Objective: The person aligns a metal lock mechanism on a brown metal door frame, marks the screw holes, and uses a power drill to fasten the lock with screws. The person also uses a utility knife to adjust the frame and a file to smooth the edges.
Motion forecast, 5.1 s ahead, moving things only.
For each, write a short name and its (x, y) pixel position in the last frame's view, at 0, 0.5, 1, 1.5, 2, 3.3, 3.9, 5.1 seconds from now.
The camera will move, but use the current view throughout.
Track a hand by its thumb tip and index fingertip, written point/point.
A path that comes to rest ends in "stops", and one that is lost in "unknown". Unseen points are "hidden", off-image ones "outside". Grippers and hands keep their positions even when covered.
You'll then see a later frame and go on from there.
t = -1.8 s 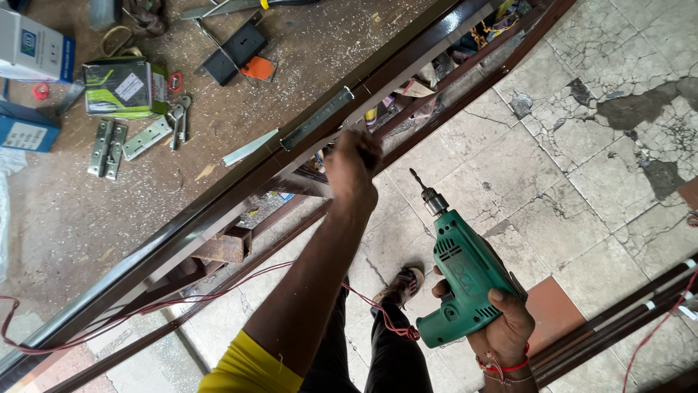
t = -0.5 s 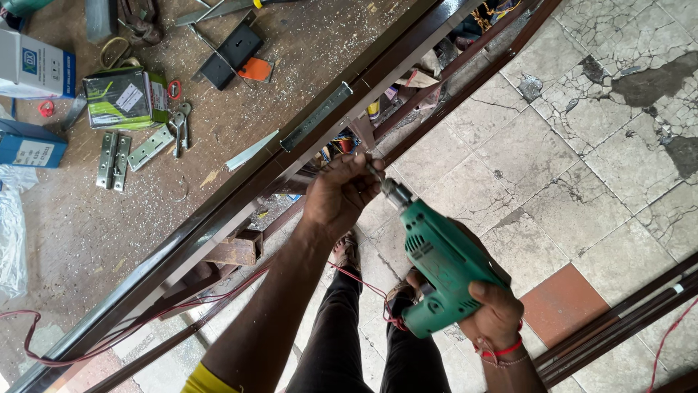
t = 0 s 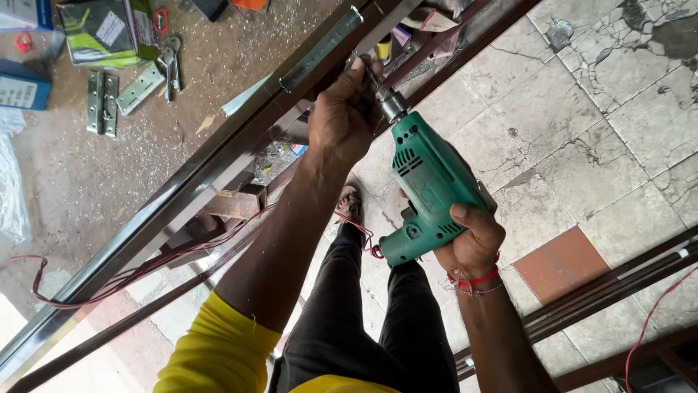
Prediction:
left hand: (359, 64)/(366, 65) (359, 64)/(364, 65) (358, 66)/(362, 65) (355, 66)/(362, 65) (324, 88)/(315, 67) (323, 76)/(332, 40) (324, 80)/(333, 48) (326, 84)/(330, 50)
right hand: (454, 210)/(429, 164) (463, 205)/(430, 154) (462, 207)/(430, 158) (465, 200)/(425, 153) (441, 208)/(435, 141) (443, 224)/(442, 153) (441, 214)/(431, 149) (454, 202)/(419, 156)

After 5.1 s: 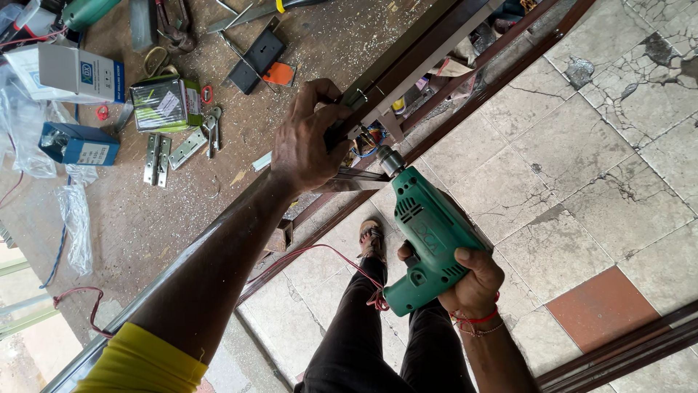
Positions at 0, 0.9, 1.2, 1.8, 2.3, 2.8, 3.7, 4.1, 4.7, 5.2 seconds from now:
green power drill with bit: (432, 235) (431, 235) (434, 232) (430, 237) (422, 242) (417, 242) (454, 263) (482, 276) (475, 278) (480, 284)
flat orange plate: (279, 74) (279, 74) (279, 74) (279, 74) (279, 74) (279, 74) (279, 74) (303, 72) (279, 41) (326, 93)
black lock body: (256, 61) (256, 61) (256, 61) (256, 61) (256, 61) (256, 61) (256, 61) (255, 70) (255, 80) (239, 65)
left hand: (344, 143)/(347, 116) (343, 145)/(355, 117) (345, 145)/(357, 116) (346, 150)/(360, 120) (342, 150)/(358, 124) (342, 150)/(358, 123) (319, 109)/(325, 93) (293, 84)/(310, 53) (281, 28)/(284, 21) (314, 77)/(311, 71)
right hand: (460, 252)/(429, 206) (460, 253)/(431, 207) (463, 252)/(437, 203) (463, 254)/(431, 212) (446, 261)/(422, 216) (442, 264)/(414, 219) (484, 288)/(465, 229) (498, 302)/(493, 242) (489, 305)/(489, 247) (509, 315)/(492, 252)

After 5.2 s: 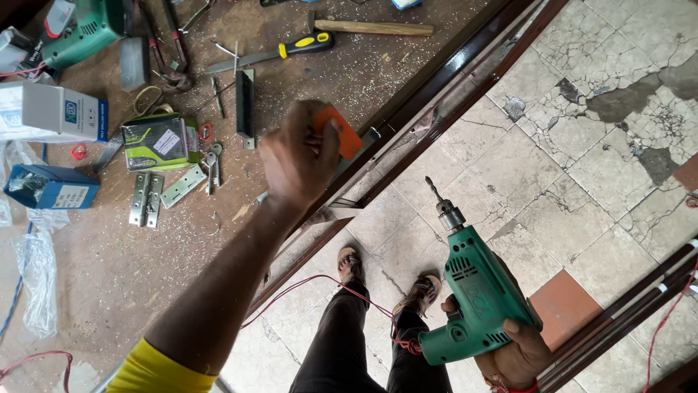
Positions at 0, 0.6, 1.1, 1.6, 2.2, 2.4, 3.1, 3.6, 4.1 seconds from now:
green power drill with bit: (480, 295) (472, 290) (464, 285) (460, 282) (456, 277) (448, 274) (426, 268) (428, 263) (429, 263)
flat orange plate: (338, 132) (356, 142) (337, 130) (350, 134) (344, 139) (336, 131) (333, 135) stops
left hand: (324, 118)/(321, 113) (364, 143)/(360, 142) (334, 121)/(331, 122) (348, 133)/(327, 104) (344, 134)/(317, 114) (341, 131)/(315, 121) (339, 132)/(317, 140) stops
right hand: (511, 319)/(484, 265) (501, 314)/(480, 269) (492, 307)/(468, 262) (486, 302)/(462, 256) (481, 297)/(456, 244) (472, 292)/(448, 242) (451, 280)/(424, 236) stops

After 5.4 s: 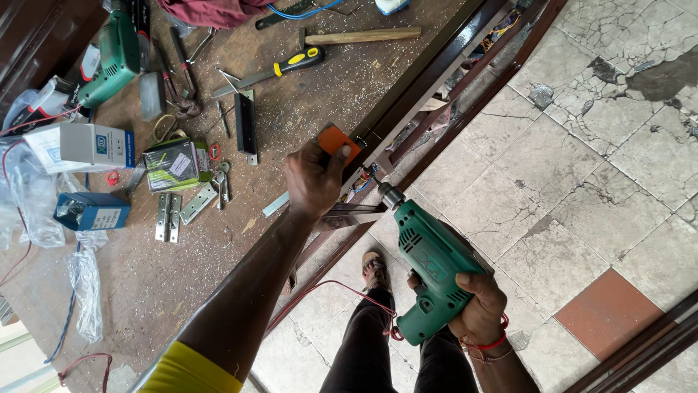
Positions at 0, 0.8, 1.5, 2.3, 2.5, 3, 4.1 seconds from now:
green power drill with bit: (436, 264) (441, 262) (447, 262) (463, 280) (458, 282) (435, 274) (427, 267)
flat orange plate: (338, 145) (336, 146) (334, 144) (325, 128) (276, 131) (271, 159) (271, 159)
left hand: (344, 143)/(339, 158) (337, 142)/(337, 157) (333, 137)/(328, 143) (313, 121)/(314, 119) (273, 117)/(267, 119) (366, 187)/(339, 133) (365, 177)/(338, 132)
right hand: (462, 275)/(434, 238) (470, 271)/(437, 236) (484, 262)/(435, 230) (506, 291)/(453, 243) (498, 294)/(452, 245) (462, 291)/(437, 244) (441, 293)/(431, 239)

